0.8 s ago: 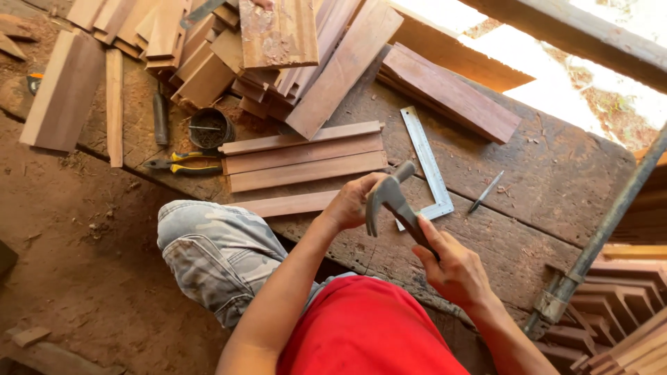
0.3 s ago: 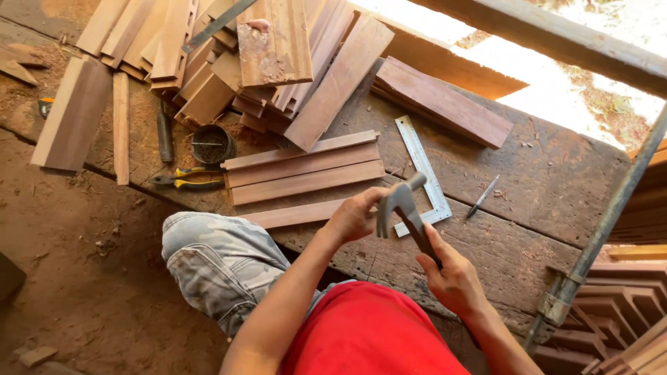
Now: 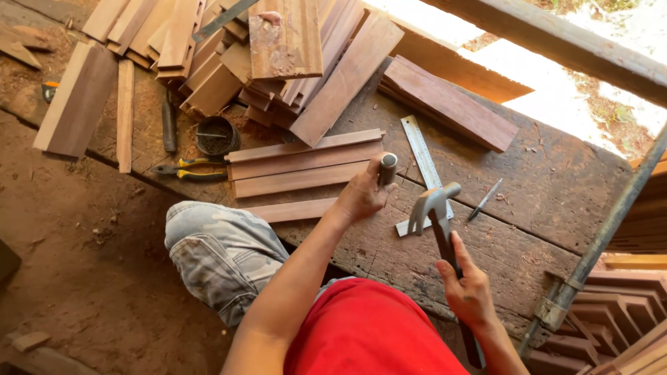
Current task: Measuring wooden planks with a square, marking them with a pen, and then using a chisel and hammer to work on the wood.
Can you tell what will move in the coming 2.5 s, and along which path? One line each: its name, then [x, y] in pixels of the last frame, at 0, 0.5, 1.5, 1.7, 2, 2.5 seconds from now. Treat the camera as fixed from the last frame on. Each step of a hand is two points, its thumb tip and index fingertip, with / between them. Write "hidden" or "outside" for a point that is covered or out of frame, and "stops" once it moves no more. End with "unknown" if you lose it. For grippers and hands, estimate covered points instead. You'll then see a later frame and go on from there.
claw hammer with dark handle: [442, 234] [445, 234] [461, 216] [546, 203] [416, 219] [426, 224]
wood chisel with metal-capped handle: [387, 170] [389, 175] [392, 184] [392, 188] hidden hidden
left hand: [394, 185]/[387, 156] [392, 190]/[390, 163] [393, 195]/[395, 171] [392, 200]/[395, 177] [395, 213]/[398, 183] [401, 205]/[407, 182]
right hand: [439, 264]/[456, 232] [443, 263]/[460, 231] [458, 247]/[477, 213] [494, 244]/[520, 215] [428, 251]/[433, 215] [429, 258]/[442, 223]

